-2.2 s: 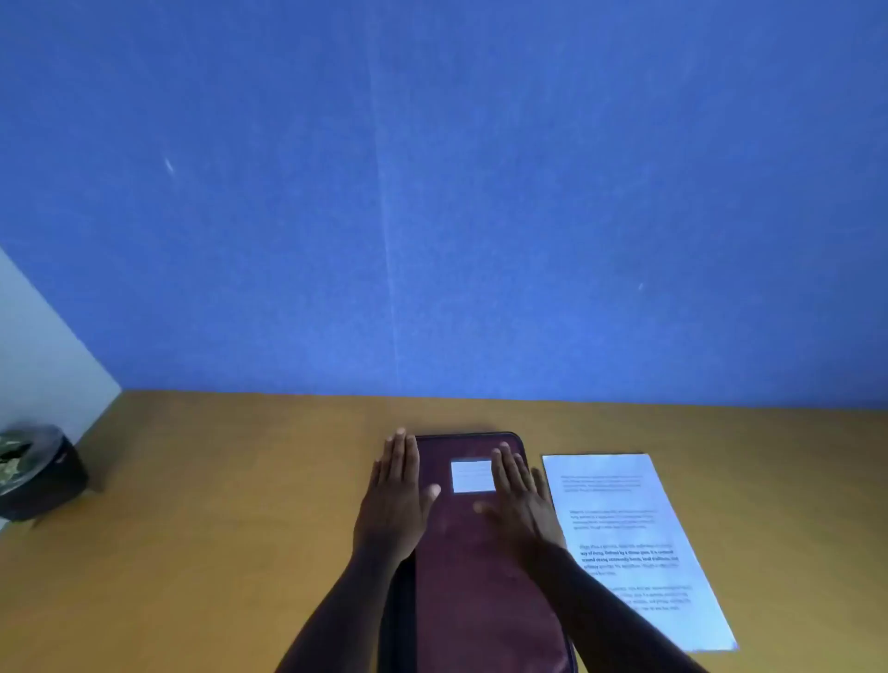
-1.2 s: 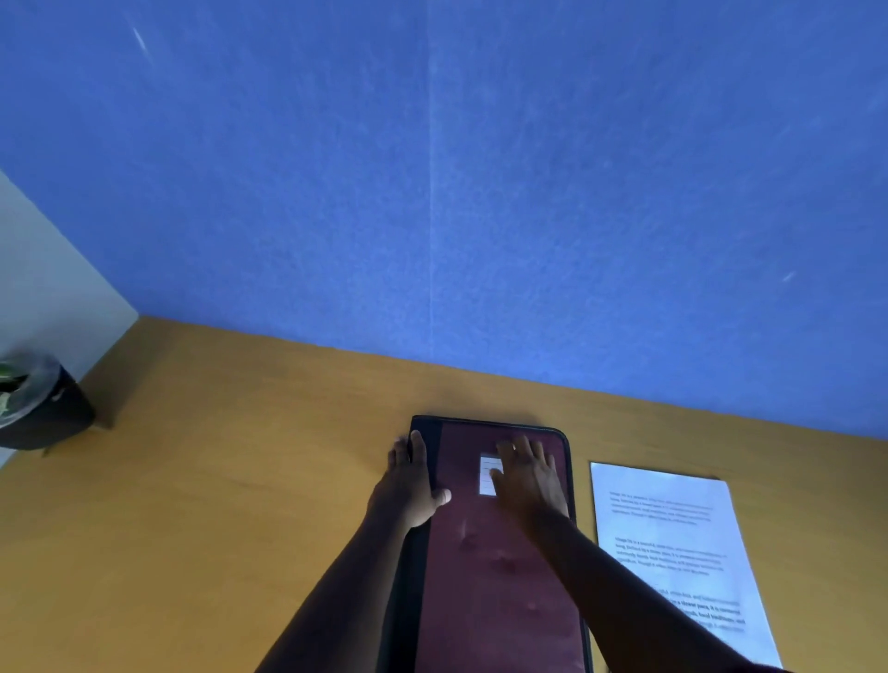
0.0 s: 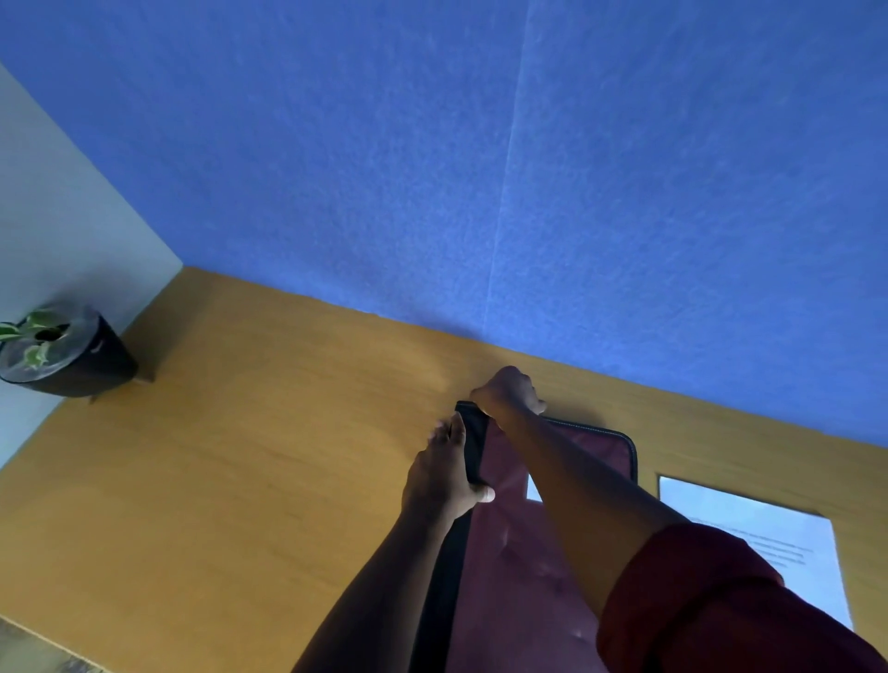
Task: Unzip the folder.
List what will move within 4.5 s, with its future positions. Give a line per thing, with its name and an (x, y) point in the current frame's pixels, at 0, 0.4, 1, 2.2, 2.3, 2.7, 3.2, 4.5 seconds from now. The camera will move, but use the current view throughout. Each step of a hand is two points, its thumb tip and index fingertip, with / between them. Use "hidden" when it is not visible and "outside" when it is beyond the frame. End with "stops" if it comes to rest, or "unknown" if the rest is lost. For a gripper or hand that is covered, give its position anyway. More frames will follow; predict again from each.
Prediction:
left hand: (493, 488)/(451, 406) (493, 485)/(449, 404) (493, 485)/(450, 404) (493, 488)/(452, 407) (493, 487)/(452, 409) (486, 495)/(451, 431) (477, 556)/(444, 480) outside/(424, 579)
right hand: (479, 400)/(492, 394) (519, 403)/(526, 398) (629, 429)/(641, 427) (658, 460)/(645, 455) (666, 472)/(651, 467) (675, 515)/(656, 512) (679, 587)/(658, 576) outside

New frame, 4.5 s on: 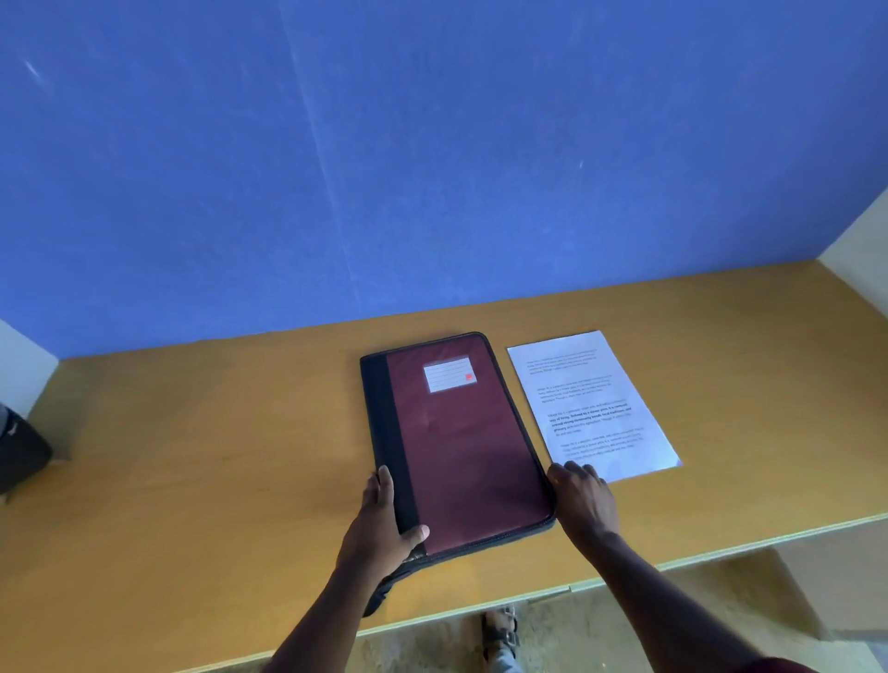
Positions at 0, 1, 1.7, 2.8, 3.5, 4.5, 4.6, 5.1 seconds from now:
left hand: (428, 523)/(378, 461) (418, 557)/(385, 496) (378, 592)/(382, 506) (357, 583)/(376, 516) (402, 521)/(397, 490) (533, 439)/(494, 392) (538, 440)/(493, 390) (544, 433)/(505, 384)
right hand: (568, 495)/(562, 500) (549, 548)/(542, 557) (511, 559)/(505, 573) (396, 596)/(388, 605) (450, 519)/(451, 514) (525, 418)/(518, 392) (526, 409)/(520, 388) (519, 401)/(517, 386)

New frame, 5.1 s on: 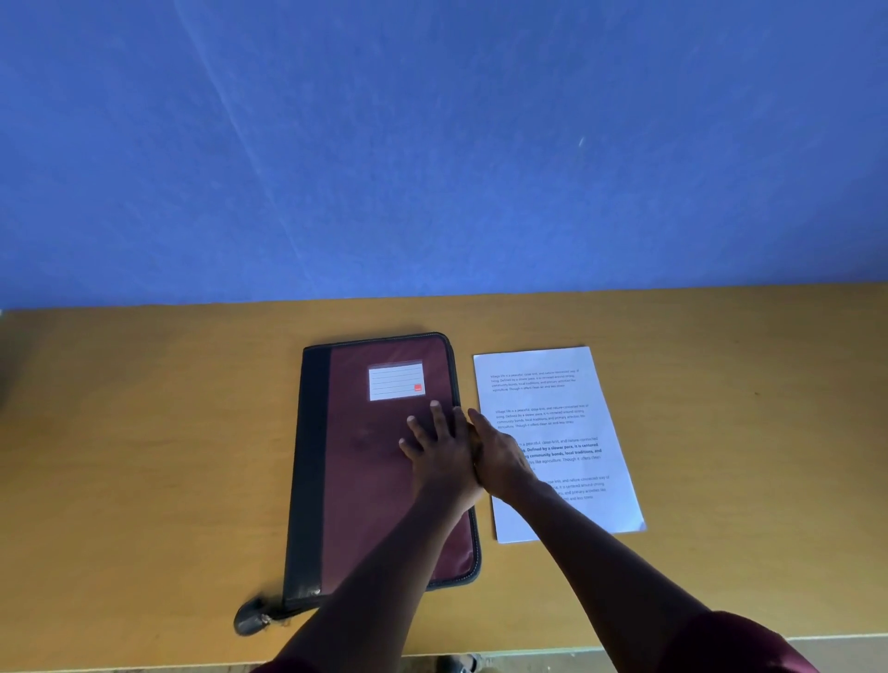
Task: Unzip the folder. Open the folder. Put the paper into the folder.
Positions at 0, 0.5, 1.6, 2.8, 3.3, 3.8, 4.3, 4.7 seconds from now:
maroon and black zip folder: (380, 458) (382, 454) (280, 485) (291, 466) (295, 468) (288, 468) stops
left hand: (487, 469)/(454, 405) (465, 448)/(448, 404) (149, 405)/(151, 342) (167, 429)/(149, 390) (181, 438)/(159, 399) (230, 446)/(199, 397) (400, 431)/(389, 383) (468, 435)/(465, 394)
right hand: (462, 430)/(468, 408) (463, 442)/(458, 424) (424, 500)/(450, 424) (415, 493)/(460, 434) (422, 500)/(458, 432) (424, 504)/(455, 432) (499, 455)/(517, 416) (557, 456)/(579, 418)

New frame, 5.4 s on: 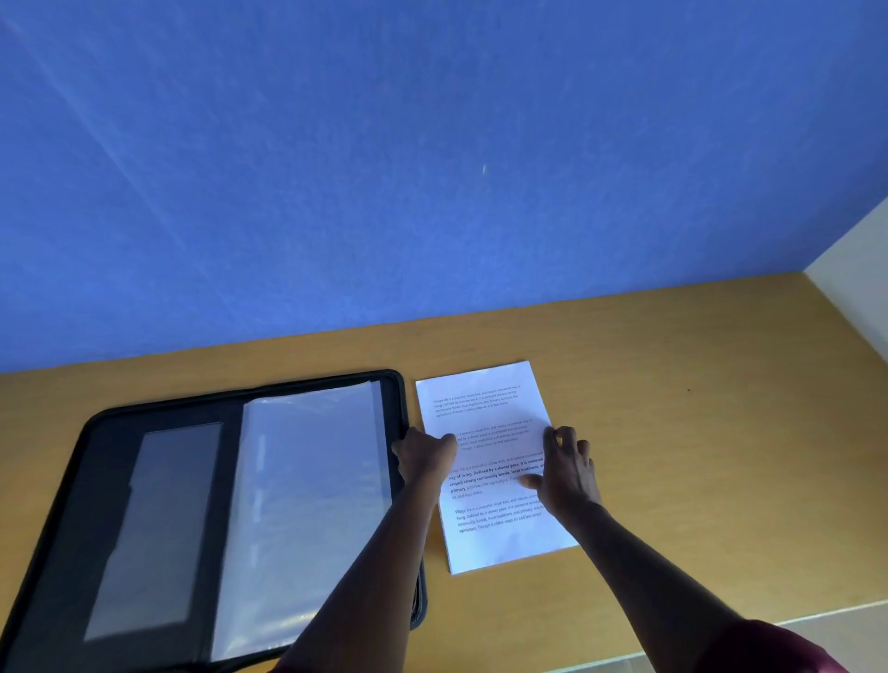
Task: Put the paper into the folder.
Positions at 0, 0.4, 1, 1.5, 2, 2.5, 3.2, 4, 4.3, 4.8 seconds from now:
stack of printed white paper: (495, 462) (496, 460) (499, 460) (506, 436) (498, 386) (496, 389) (486, 387) (393, 415) (366, 401) (339, 354)
left hand: (447, 442)/(437, 444) (445, 439)/(435, 448) (463, 442)/(453, 432) (465, 426)/(468, 410) (444, 396)/(444, 381) (438, 403)/(439, 393) (431, 404)/(434, 400) (340, 427)/(353, 414) (308, 410)/(319, 397) (260, 367)/(276, 374)
right hand: (523, 480)/(548, 435) (524, 478)/(549, 433) (524, 477)/(550, 435) (537, 431)/(558, 411) (542, 399)/(546, 382) (536, 411)/(538, 403) (523, 410)/(523, 406) (433, 426)/(428, 406) (401, 409)/(402, 392) (374, 357)/(370, 341)

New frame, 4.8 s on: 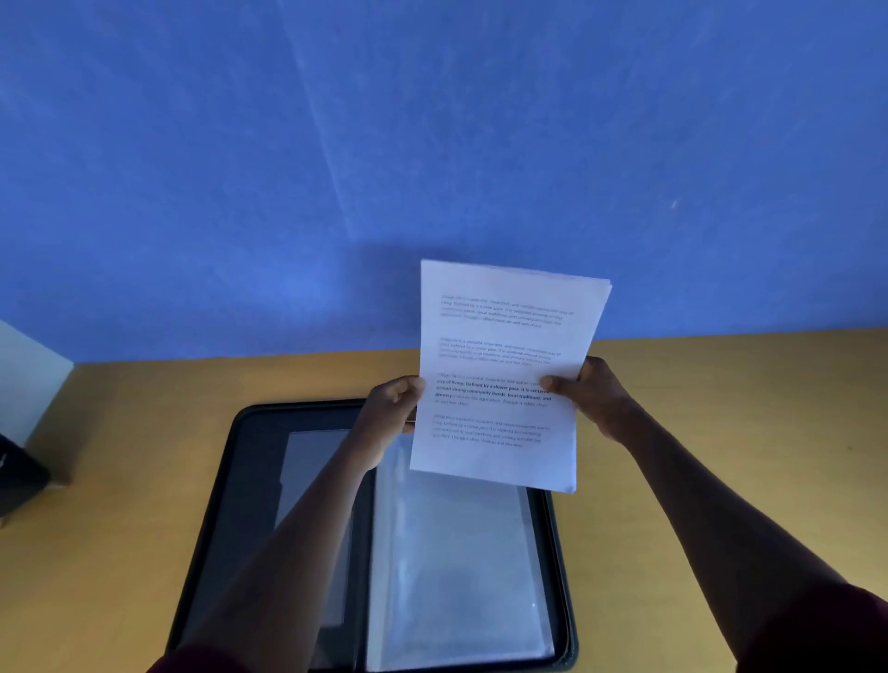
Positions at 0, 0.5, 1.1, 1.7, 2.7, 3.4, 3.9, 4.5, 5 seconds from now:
stack of printed white paper: (501, 377) (494, 309) (472, 291) (447, 307) (450, 335) (446, 340) (439, 367) (441, 371) (445, 378)
left hand: (424, 384)/(435, 391) (408, 426)/(412, 402) (416, 425)/(417, 420) (437, 418)/(443, 424) (393, 417)/(399, 419) (374, 412)/(379, 419) (377, 415)/(381, 407) (461, 468)/(451, 420) (446, 437)/(451, 412)
right hand: (540, 385)/(538, 369) (524, 330)/(527, 314) (500, 312)/(503, 298) (475, 330)/(477, 318) (480, 343)/(477, 329) (476, 341)/(476, 330) (469, 364)/(471, 352) (476, 355)/(476, 347) (481, 362)/(480, 354)

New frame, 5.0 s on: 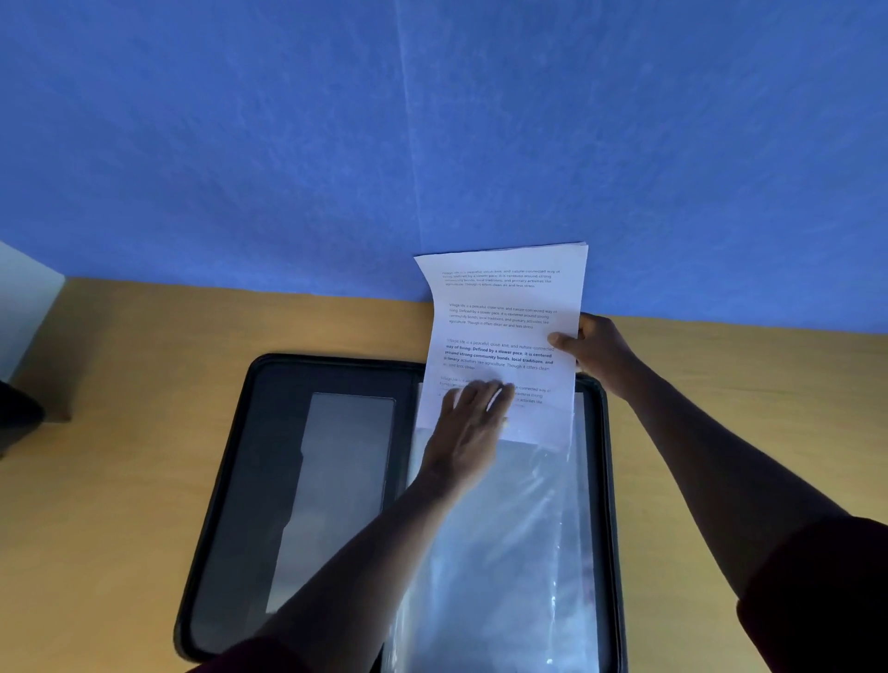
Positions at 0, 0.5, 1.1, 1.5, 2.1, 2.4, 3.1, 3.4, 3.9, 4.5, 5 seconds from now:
stack of printed white paper: (501, 350) (501, 352) (500, 355) (499, 371) (498, 393) (498, 404) (496, 434) (494, 437) (494, 450) (492, 487) (491, 525)
left hand: (496, 424)/(505, 394) (514, 400)/(515, 407) (556, 408)/(553, 416) (560, 390)/(558, 395) (490, 384)/(502, 393) (496, 385)/(505, 396) (490, 388)/(502, 397) (468, 386)/(481, 393) (459, 388)/(477, 395) stops
right hand: (550, 337)/(548, 325) (551, 331)/(550, 322) (552, 339)/(550, 330) (550, 354)/(550, 341) (549, 358)/(546, 347) (549, 357)/(548, 347) (550, 369)/(547, 353) (538, 337)/(534, 323) (508, 342)/(490, 341) (519, 363)/(487, 370) (499, 367)/(493, 373)

